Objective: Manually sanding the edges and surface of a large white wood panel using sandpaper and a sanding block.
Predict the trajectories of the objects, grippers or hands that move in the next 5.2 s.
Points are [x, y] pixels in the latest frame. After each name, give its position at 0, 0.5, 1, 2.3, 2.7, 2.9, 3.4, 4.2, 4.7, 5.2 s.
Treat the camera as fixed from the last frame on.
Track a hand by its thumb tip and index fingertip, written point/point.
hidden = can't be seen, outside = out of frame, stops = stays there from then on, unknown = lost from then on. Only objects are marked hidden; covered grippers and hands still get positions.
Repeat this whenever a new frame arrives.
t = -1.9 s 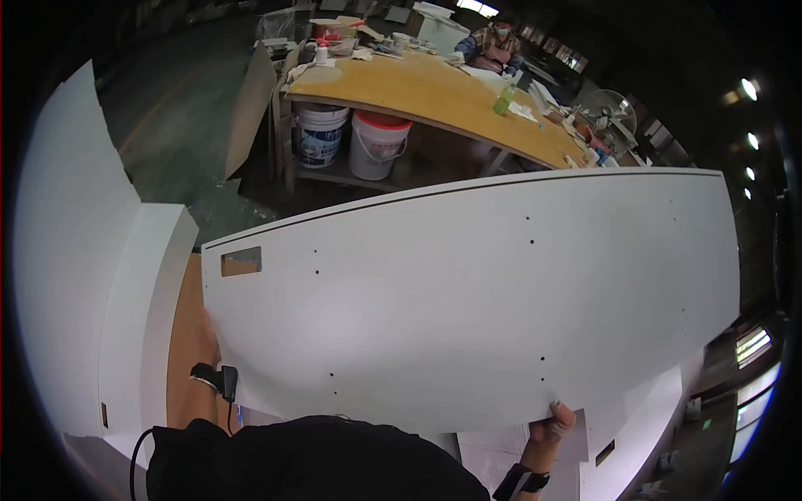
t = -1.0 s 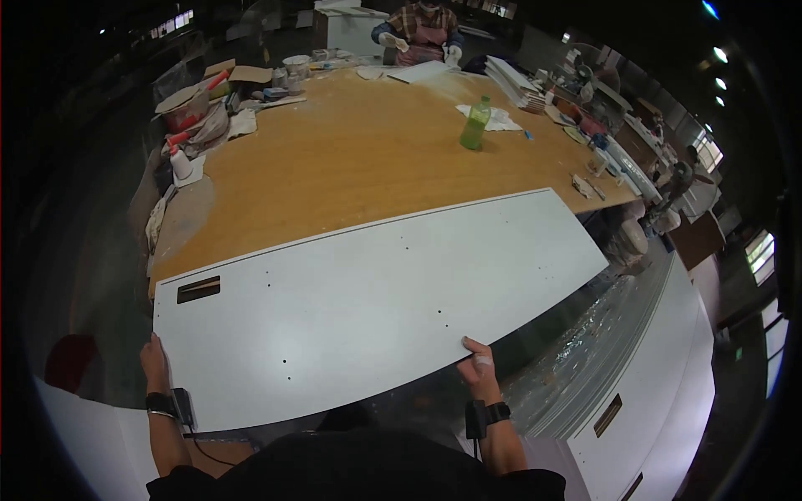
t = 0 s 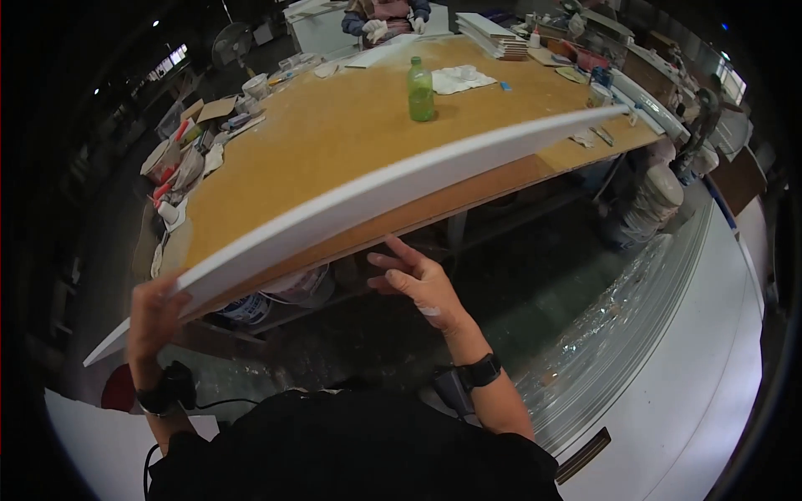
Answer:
large white wood panel: [332, 215] [324, 161] [334, 172] [417, 183] stops
thin metal scraper blade: hidden hidden hidden [595, 140] [595, 140] [595, 140] [577, 120] [520, 121] stops
left hand: [183, 297]/[187, 271] [169, 201]/[173, 180] [230, 158]/[219, 173] [414, 182]/[389, 166] [418, 179]/[393, 165] [415, 175]/[391, 165] [414, 157]/[390, 156] stops
right hand: [390, 271]/[387, 240] [480, 196]/[489, 193] [524, 175]/[541, 171] [556, 191]/[554, 184] [597, 151]/[596, 151] [603, 138]/[604, 131] [579, 125]/[572, 116] [528, 121]/[518, 117] stops

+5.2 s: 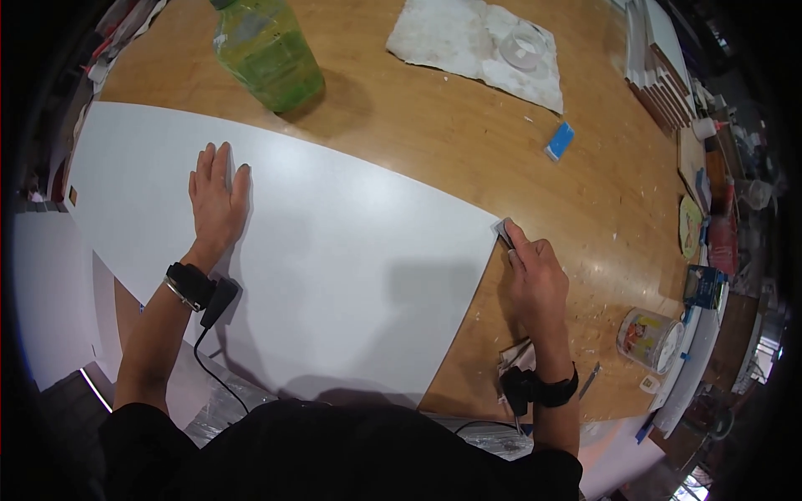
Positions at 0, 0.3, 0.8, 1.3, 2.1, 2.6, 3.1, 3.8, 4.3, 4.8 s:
folded beige cloth: [514, 363] [514, 363] [514, 363] [514, 363] [514, 363] [514, 363] [514, 363] [556, 329] [411, 308] [348, 354]
thin metal scraper blade: [505, 234] [504, 231] [502, 256] [504, 248] [501, 232] [532, 263] [559, 289] [572, 294] [564, 296] [564, 296]
right hand: [513, 256]/[510, 229] [522, 255]/[512, 228] [503, 275]/[513, 245] [499, 271]/[508, 240] [514, 254]/[509, 229] [532, 282]/[534, 248] [559, 300]/[567, 269] [546, 289]/[571, 273] [365, 291]/[405, 276] [328, 364]/[340, 340]

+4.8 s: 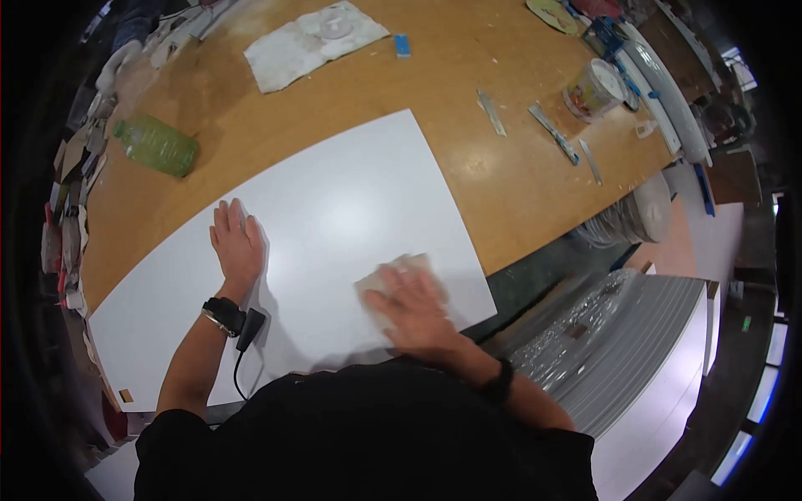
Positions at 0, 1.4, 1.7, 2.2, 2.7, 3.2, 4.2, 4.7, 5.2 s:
folded beige cloth: [399, 291] [261, 297] [485, 281] [299, 300] [262, 187] [156, 321] [127, 388] [147, 409] [148, 334]
left hand: [248, 220]/[230, 201] [207, 234]/[195, 215] [183, 278]/[171, 257] outside unknown
right hand: [393, 317]/[382, 283] [258, 317]/[241, 293] [446, 285]/[459, 256] [290, 318]/[282, 288] [251, 194]/[260, 163] [173, 334]/[156, 317] [137, 386]/[128, 385] [162, 419]/[149, 413] [151, 334]/[149, 318]

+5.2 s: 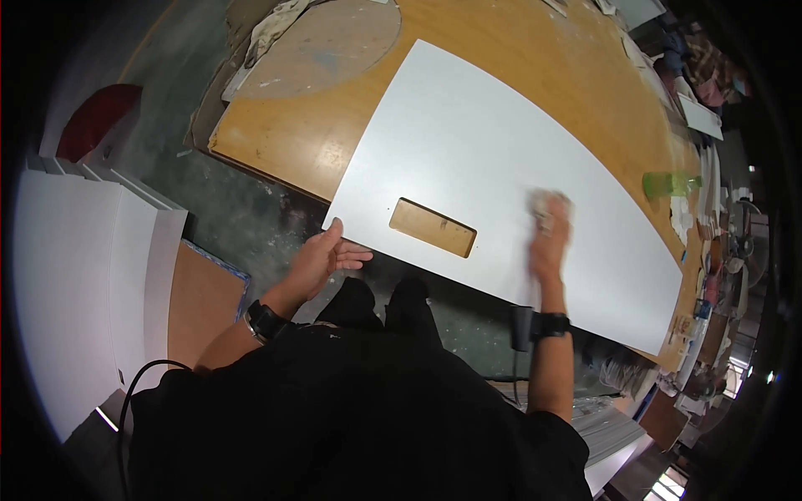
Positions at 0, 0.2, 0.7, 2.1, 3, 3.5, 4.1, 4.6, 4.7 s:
folded beige cloth: [549, 210] [607, 311] [500, 269] [565, 232] [564, 234] [525, 284] [587, 295] [581, 291] [594, 299]
left hand: [334, 219]/[362, 235] [343, 218]/[368, 232] [323, 201]/[342, 209] [437, 195]/[471, 159] [437, 196]/[458, 158] [423, 176]/[453, 146] [482, 303]/[518, 260] [535, 298]/[572, 270] [541, 304]/[577, 277]
right hand: [548, 214]/[551, 197] [603, 312]/[609, 305] [496, 295]/[504, 264] [554, 248]/[566, 224] [551, 248]/[566, 225] [504, 301]/[520, 273] [572, 300]/[590, 284] [564, 301]/[581, 278] [578, 309]/[595, 288]

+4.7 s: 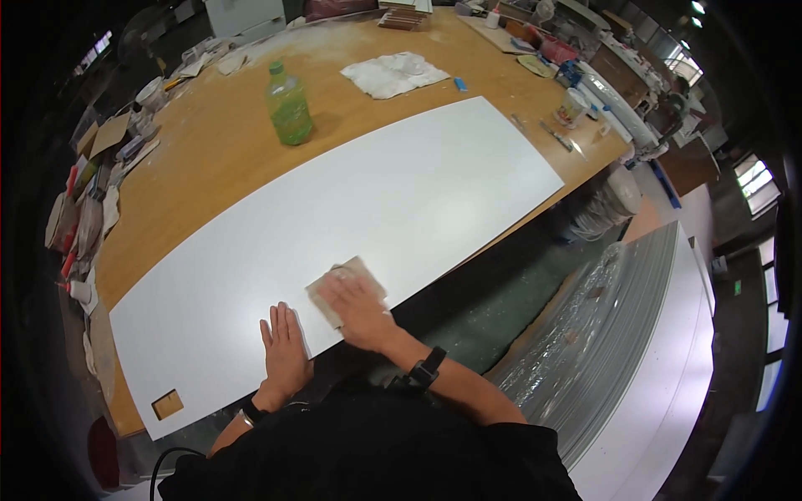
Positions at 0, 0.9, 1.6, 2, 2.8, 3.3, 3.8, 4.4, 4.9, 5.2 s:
large white wood panel: [320, 244] [320, 244] [374, 250] [407, 163] [368, 138] [367, 191] [444, 169] stops
folded beige cloth: [346, 291] [536, 169] [582, 161] [549, 100] [548, 149] [419, 185] [560, 193] [469, 201] [565, 192] [548, 173]
left hand: [308, 354]/[287, 311] [357, 333]/[331, 292] [318, 349]/[321, 321] [175, 301]/[163, 272] [227, 118]/[212, 135] [284, 181]/[265, 200] [269, 192]/[254, 209] [309, 203]/[294, 182] [336, 200]/[316, 182] unknown
right hand: [342, 318]/[324, 289] [530, 178]/[534, 161] [591, 163]/[576, 163] [570, 107]/[556, 97] [541, 143]/[541, 151] [418, 208]/[401, 188] [547, 199]/[555, 179] [467, 220]/[456, 196] [550, 200]/[557, 179] [535, 182]/[541, 160]

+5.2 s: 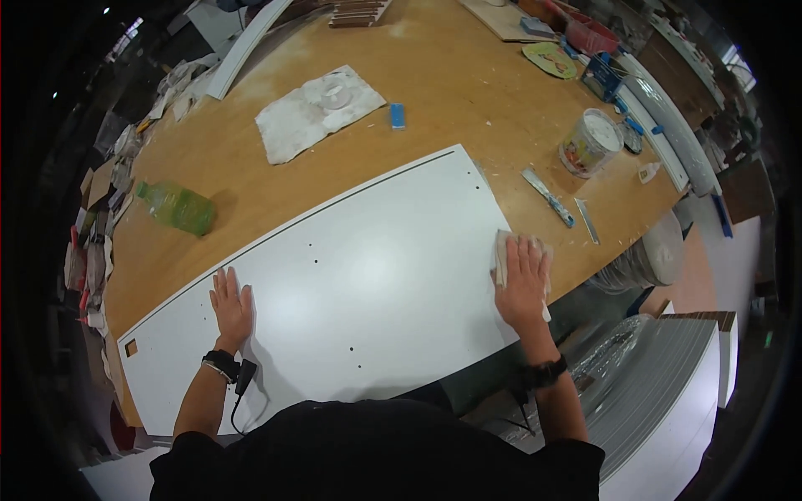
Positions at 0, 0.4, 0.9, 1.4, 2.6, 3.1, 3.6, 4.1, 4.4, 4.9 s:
folded beige cloth: [519, 261] [289, 246] [519, 247] [334, 375] [146, 335] [202, 278] [155, 417] [148, 393] [185, 416] [153, 368]
right hand: [496, 272]/[512, 239] [274, 266]/[266, 240] [503, 258]/[515, 227] [326, 391]/[313, 366] [150, 346]/[140, 332] [199, 285]/[201, 267] [163, 422]/[155, 424] [158, 402]/[144, 398] [198, 428]/[182, 420] [158, 378]/[146, 367]

